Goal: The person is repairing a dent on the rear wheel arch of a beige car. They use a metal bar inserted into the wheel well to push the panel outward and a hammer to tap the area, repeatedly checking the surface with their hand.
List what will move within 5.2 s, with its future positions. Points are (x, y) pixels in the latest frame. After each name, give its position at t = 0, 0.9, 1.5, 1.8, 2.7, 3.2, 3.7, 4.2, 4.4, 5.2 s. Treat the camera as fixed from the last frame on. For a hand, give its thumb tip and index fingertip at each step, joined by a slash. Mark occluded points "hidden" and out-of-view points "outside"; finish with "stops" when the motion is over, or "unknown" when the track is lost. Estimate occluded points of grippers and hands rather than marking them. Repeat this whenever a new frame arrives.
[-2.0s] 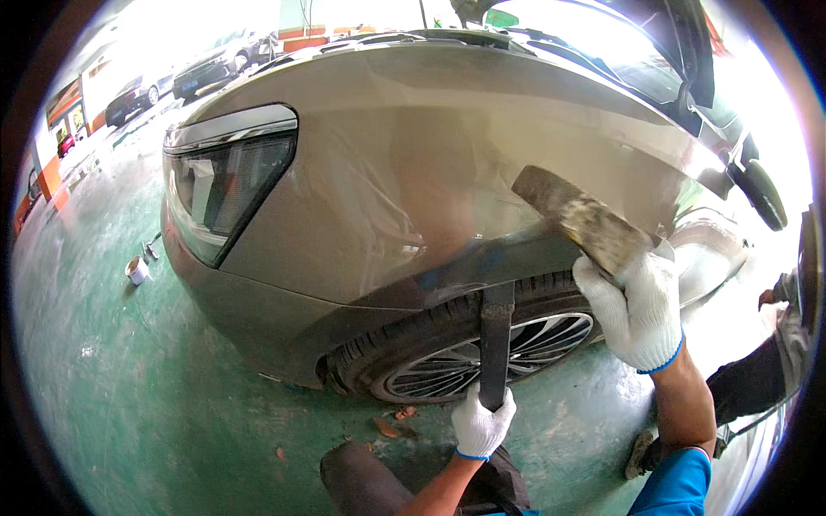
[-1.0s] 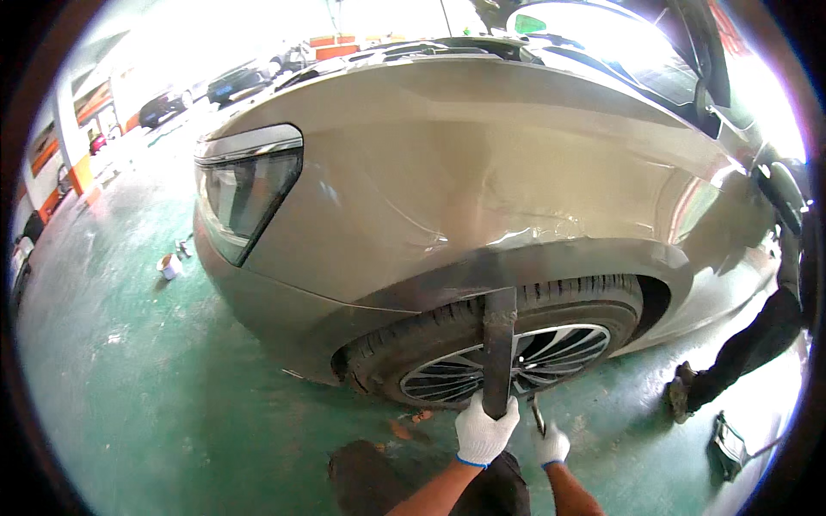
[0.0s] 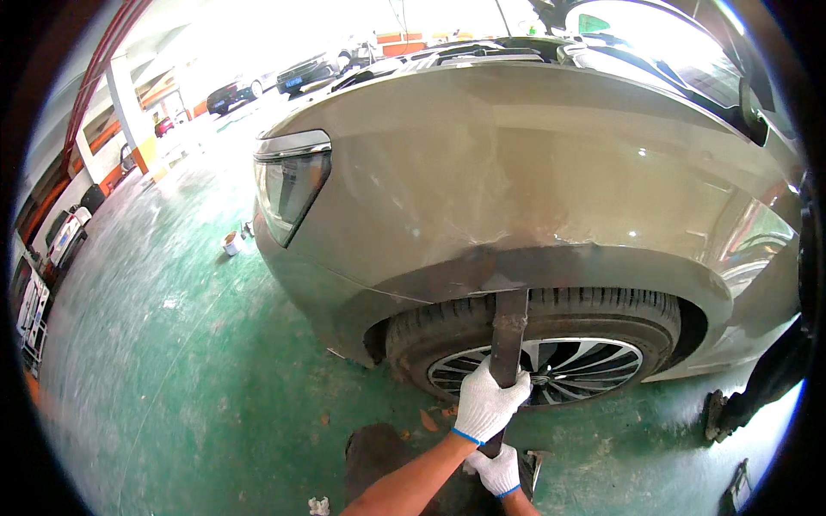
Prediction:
long flat metal pry bar: (506, 361) (507, 358) (509, 363) (512, 360) (516, 358) (518, 360) (526, 362) (520, 362) stops
right hand: (464, 451)/(467, 454) (470, 444)/(473, 449) (469, 443)/(471, 445) (473, 447)/(476, 451) (472, 444)/(474, 450) (471, 450)/(473, 453) (480, 439)/(483, 440) (478, 449)/(480, 456) stops

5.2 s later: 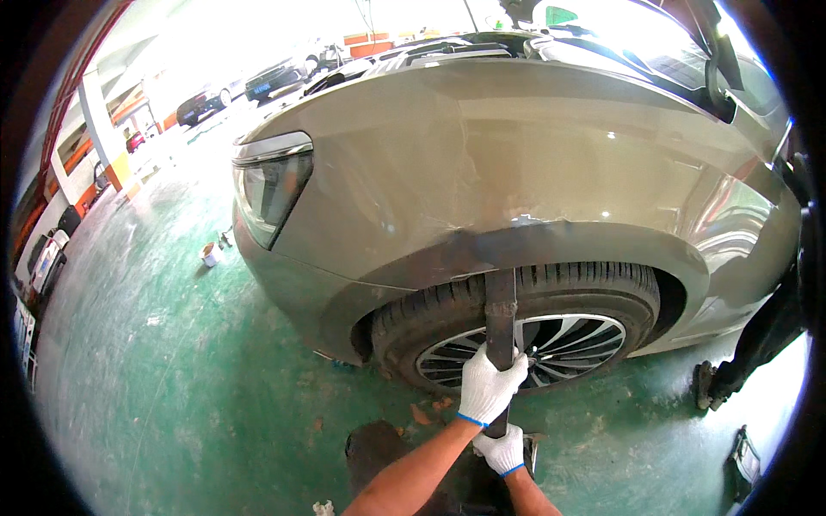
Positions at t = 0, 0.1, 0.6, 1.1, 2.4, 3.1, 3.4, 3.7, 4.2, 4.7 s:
long flat metal pry bar: (499, 344) (498, 344) (495, 346) (490, 345) (472, 351) (473, 356) (478, 361) (475, 361) (481, 358) (481, 354)
left hand: (525, 357)/(515, 361) (523, 357)/(514, 361) (520, 357)/(509, 359) (520, 357)/(510, 360) (467, 251)/(454, 193) (477, 239)/(466, 180) (478, 239)/(461, 181) (483, 238)/(465, 185) (480, 234)/(465, 185) (473, 243)/(459, 197)
right hand: (473, 434)/(475, 437) (472, 434)/(473, 437) (467, 430)/(470, 434) (468, 436)/(470, 437) (458, 434)/(458, 433) (461, 440)/(462, 438) (468, 442)/(469, 441) (468, 445)/(471, 442) (473, 441)/(474, 437) (473, 432)/(474, 431)

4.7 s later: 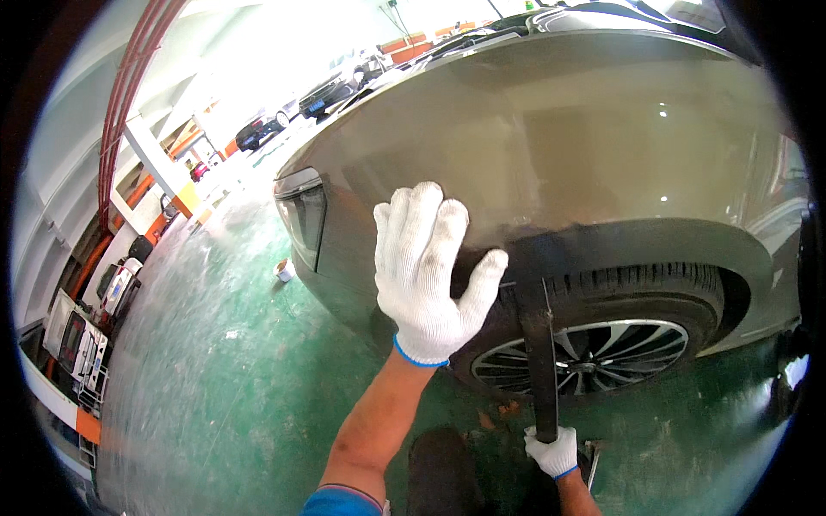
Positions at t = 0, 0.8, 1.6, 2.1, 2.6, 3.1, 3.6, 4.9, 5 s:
long flat metal pry bar: (542, 359) (537, 350) (539, 348) (545, 353) (541, 351) (572, 342) (579, 347) (592, 350) (587, 348)
metal body hammer: (590, 461) (590, 461) (590, 461) (590, 461) (590, 461) hidden hidden (645, 210) (623, 201)
left hand: (492, 256)/(463, 214) (569, 363)/(557, 363) (570, 361)/(560, 363) (574, 364)/(564, 364) (571, 365)/(558, 359) (586, 391)/(569, 388) (590, 395)/(573, 389) (596, 396)/(582, 393) (595, 394)/(581, 391)
right hand: (527, 440)/(530, 438) (529, 442)/(534, 440) (533, 442)/(538, 438) (538, 442)/(544, 437) (532, 439)/(538, 434) (602, 460)/(615, 461) (602, 466)/(610, 464) (565, 263)/(591, 235) (567, 267)/(588, 237)

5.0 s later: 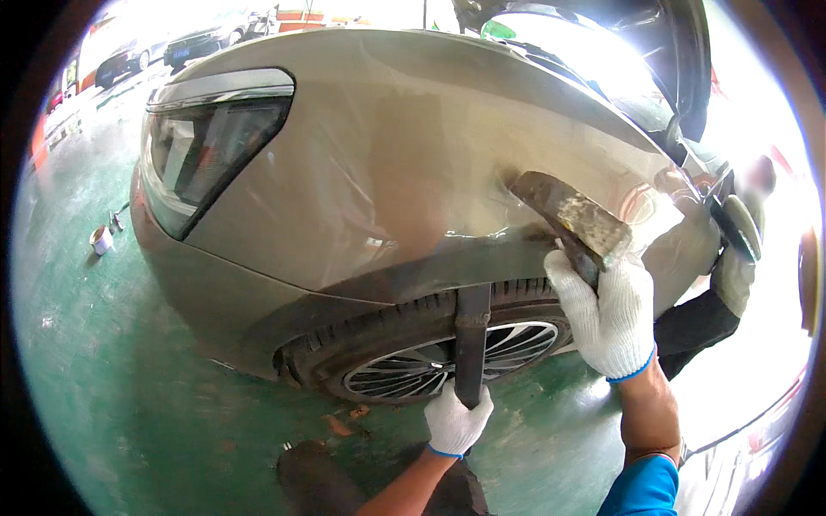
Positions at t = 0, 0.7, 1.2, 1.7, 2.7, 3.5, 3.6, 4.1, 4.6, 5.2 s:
long flat metal pry bar: (471, 348) (471, 346) (471, 348) (464, 347) (461, 347) (459, 347) (458, 346) (458, 344) (467, 347) (430, 350)
metal body hammer: (577, 224) (574, 258) (565, 255) (577, 264) (587, 267) (577, 264) (582, 262) (604, 275) (564, 341) (469, 453)
left hand: (486, 389)/(470, 388) (486, 389)/(469, 388) (487, 389)/(470, 388) (484, 389)/(465, 388) (483, 389)/(465, 389) (479, 389)/(463, 387) (479, 391)/(463, 388) (481, 388)/(463, 388) (481, 391)/(462, 389) (467, 389)/(447, 390)
right hand: (553, 269)/(575, 247) (558, 307)/(570, 269) (558, 298)/(570, 268) (557, 303)/(571, 280) (558, 305)/(570, 278) (557, 307)/(573, 278) (561, 304)/(576, 277) (564, 301)/(578, 278) (521, 364)/(534, 346) (465, 464)/(472, 463)

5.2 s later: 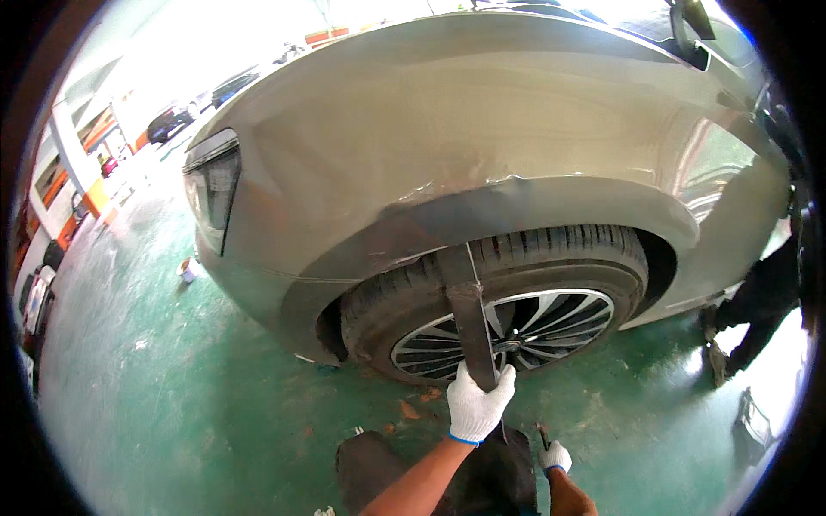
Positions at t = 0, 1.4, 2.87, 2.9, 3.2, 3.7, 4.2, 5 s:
long flat metal pry bar: (471, 328) (488, 332) (486, 315) (488, 315) (490, 322) (498, 328) stops
metal body hammer: (545, 439) (530, 489) stops
left hand: (510, 368)/(491, 369) (525, 334)/(510, 335) (510, 310)/(493, 310) (514, 313)/(499, 314) (521, 322)/(508, 327) (529, 326)/(516, 332) (525, 315)/(515, 324) (530, 316)/(520, 323)
right hand: (540, 451)/(549, 449) (498, 445)/(498, 447) (503, 442)/(508, 445) (503, 438)/(509, 442) (501, 434)/(508, 437) (509, 437)/(514, 438) (512, 424)/(521, 426) (519, 421)/(526, 422)

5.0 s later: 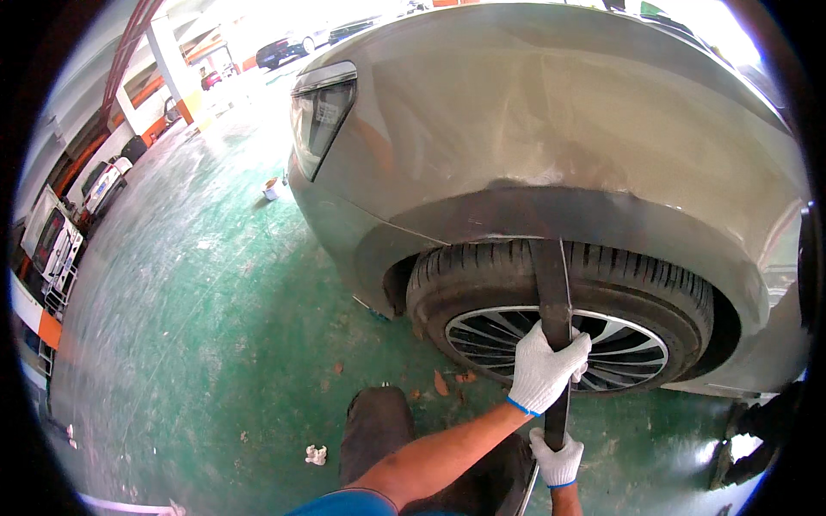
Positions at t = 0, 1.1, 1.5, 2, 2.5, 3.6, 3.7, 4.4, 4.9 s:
long flat metal pry bar: (556, 332) (565, 342) (563, 345) (564, 337) (566, 337) (559, 346) (558, 344) (553, 325) (576, 323)
left hand: (587, 335)/(576, 339) (598, 354)/(584, 356) (597, 352)/(583, 353) (597, 342)/(584, 346) (600, 347)/(586, 350) (587, 395)/(571, 392) (589, 401)/(571, 398) (586, 400)/(567, 394) (591, 400)/(574, 399)
right hand: (533, 434)/(539, 438) (536, 459)/(542, 462) (534, 452)/(539, 455) (538, 440)/(544, 447) (540, 450)/(545, 449) (538, 449)/(548, 439) (539, 449)/(547, 438) (554, 459)/(549, 452) (567, 472)/(566, 462)

